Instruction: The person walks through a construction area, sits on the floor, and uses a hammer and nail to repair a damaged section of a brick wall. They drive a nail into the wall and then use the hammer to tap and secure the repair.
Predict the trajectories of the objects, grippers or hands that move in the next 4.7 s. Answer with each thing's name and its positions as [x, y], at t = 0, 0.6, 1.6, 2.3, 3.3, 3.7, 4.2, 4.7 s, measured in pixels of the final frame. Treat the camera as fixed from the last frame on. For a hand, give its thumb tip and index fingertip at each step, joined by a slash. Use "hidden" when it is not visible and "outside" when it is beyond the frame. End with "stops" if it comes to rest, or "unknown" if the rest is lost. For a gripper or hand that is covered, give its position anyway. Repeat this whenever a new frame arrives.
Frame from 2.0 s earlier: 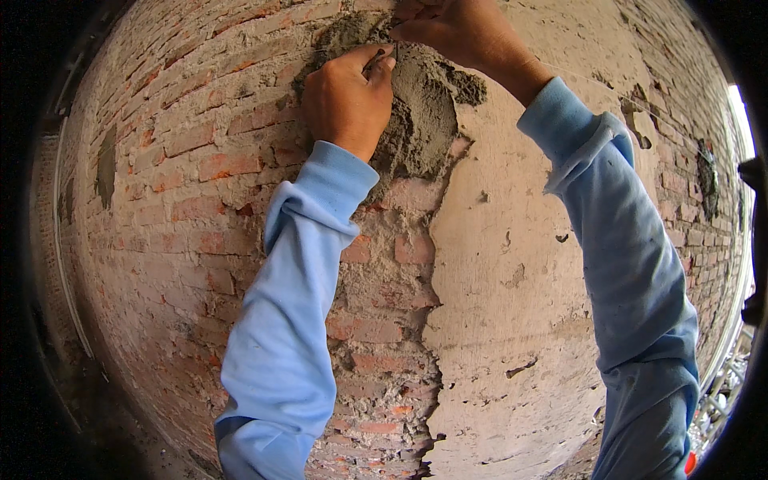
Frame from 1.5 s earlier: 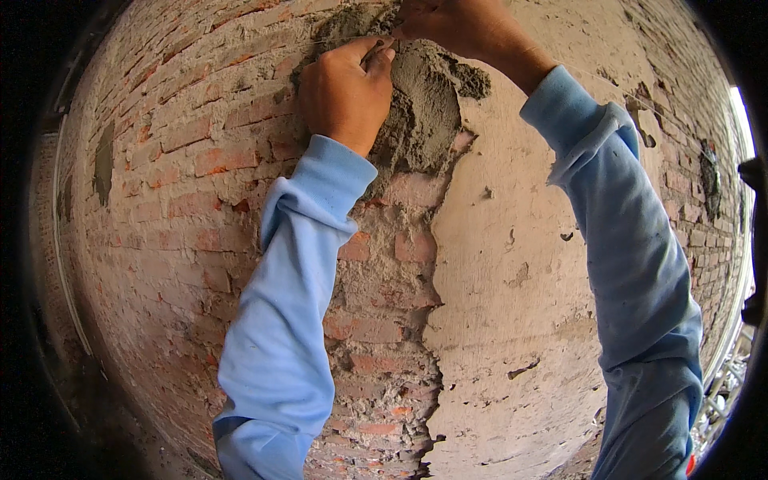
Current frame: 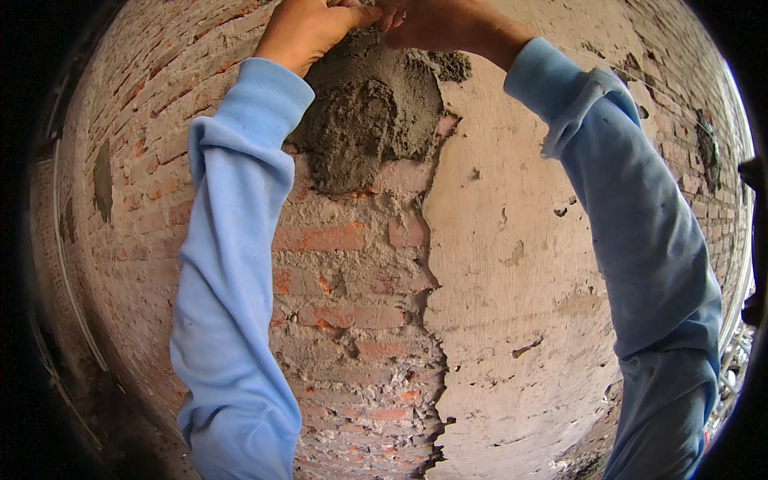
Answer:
left hand: [381, 14]/[355, 23] [379, 12]/[350, 24] [394, 26]/[379, 23] [386, 27]/[377, 29] [346, 45]/[338, 39] [350, 42]/[340, 40] stops
right hand: [398, 22]/[399, 24] [388, 19]/[394, 23] [402, 29]/[413, 28] [411, 33]/[411, 33] [393, 24]/[399, 26] [387, 22]/[388, 30] [379, 34]/[390, 41] [375, 27]/[381, 40]

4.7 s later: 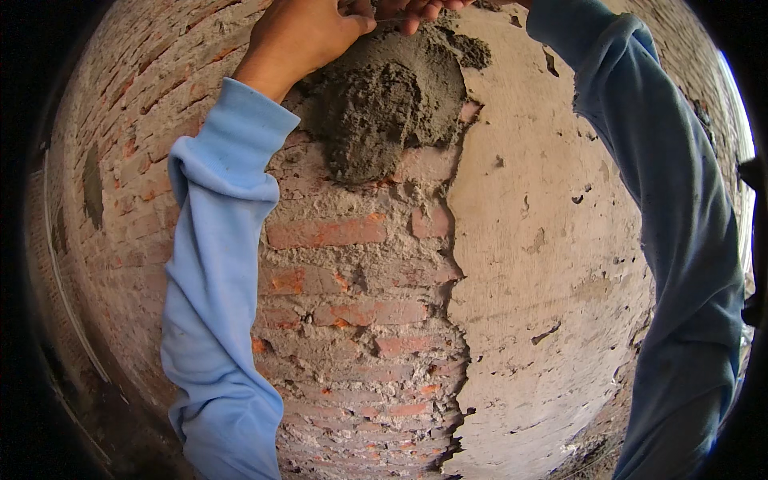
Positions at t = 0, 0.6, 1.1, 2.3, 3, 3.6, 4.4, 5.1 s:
left hand: [374, 22]/[360, 19] [377, 19]/[368, 13] [381, 21]/[370, 11] [389, 22]/[381, 16] [396, 19]/[385, 9] [380, 18]/[371, 10] stops
right hand: [395, 9]/[400, 23] [391, 10]/[392, 22] outside/[405, 16] [418, 75]/[418, 52] [415, 73]/[413, 56] [413, 78]/[414, 54] [431, 66]/[415, 31] [428, 76]/[417, 33]

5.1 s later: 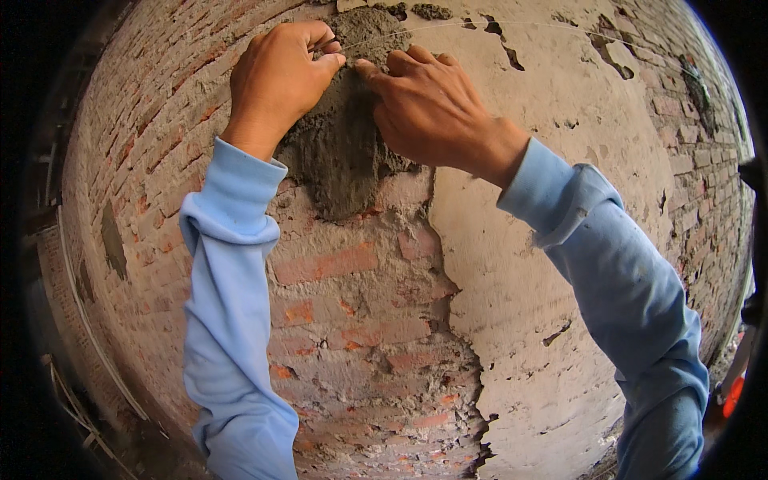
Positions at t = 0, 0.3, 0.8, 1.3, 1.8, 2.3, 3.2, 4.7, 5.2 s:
thin metal nail: hidden hidden hidden [411, 60] [352, 66] [396, 17] [366, 13] [372, 18] [373, 19]
dark metal nail: [325, 43] [327, 40] [306, 57] [294, 90] hidden hidden hidden hidden hidden
left hand: [335, 57]/[323, 51] [337, 55]/[325, 47] [317, 65]/[309, 52] [304, 91]/[293, 96] [251, 364]/[269, 358] [269, 440]/[286, 445] [307, 469]/[311, 479] [322, 456]/[325, 466] [324, 455]/[325, 465]
right hand: [388, 104]/[371, 64] [385, 110]/[366, 71] [399, 113]/[396, 97] [395, 68]/[410, 59] [359, 61]/[376, 52] outside outside [366, 1]/outside [365, 5]/outside

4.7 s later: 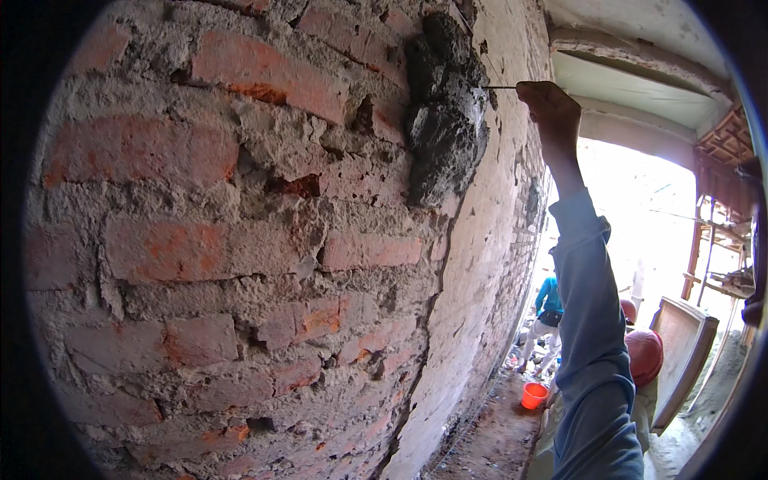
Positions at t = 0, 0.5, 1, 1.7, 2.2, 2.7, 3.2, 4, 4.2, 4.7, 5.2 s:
right hand: [521, 87]/[520, 85] [516, 85]/[515, 84] [514, 82]/[513, 85] [511, 82]/[512, 86] [511, 83]/[507, 85] [512, 73]/[515, 87] [503, 78]/[512, 88] stops

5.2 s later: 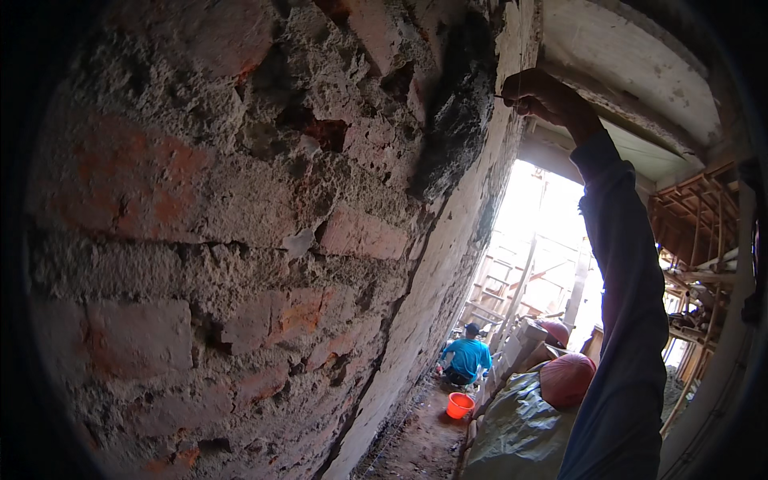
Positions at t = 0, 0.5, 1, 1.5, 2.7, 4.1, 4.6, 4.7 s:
claw hammer with wooden handle: hidden hidden hidden hidden hidden [501, 466] outside outside
right hand: [511, 90]/[514, 97] [504, 91]/[504, 99] [523, 78]/[523, 96] [454, 474]/[433, 463] unknown

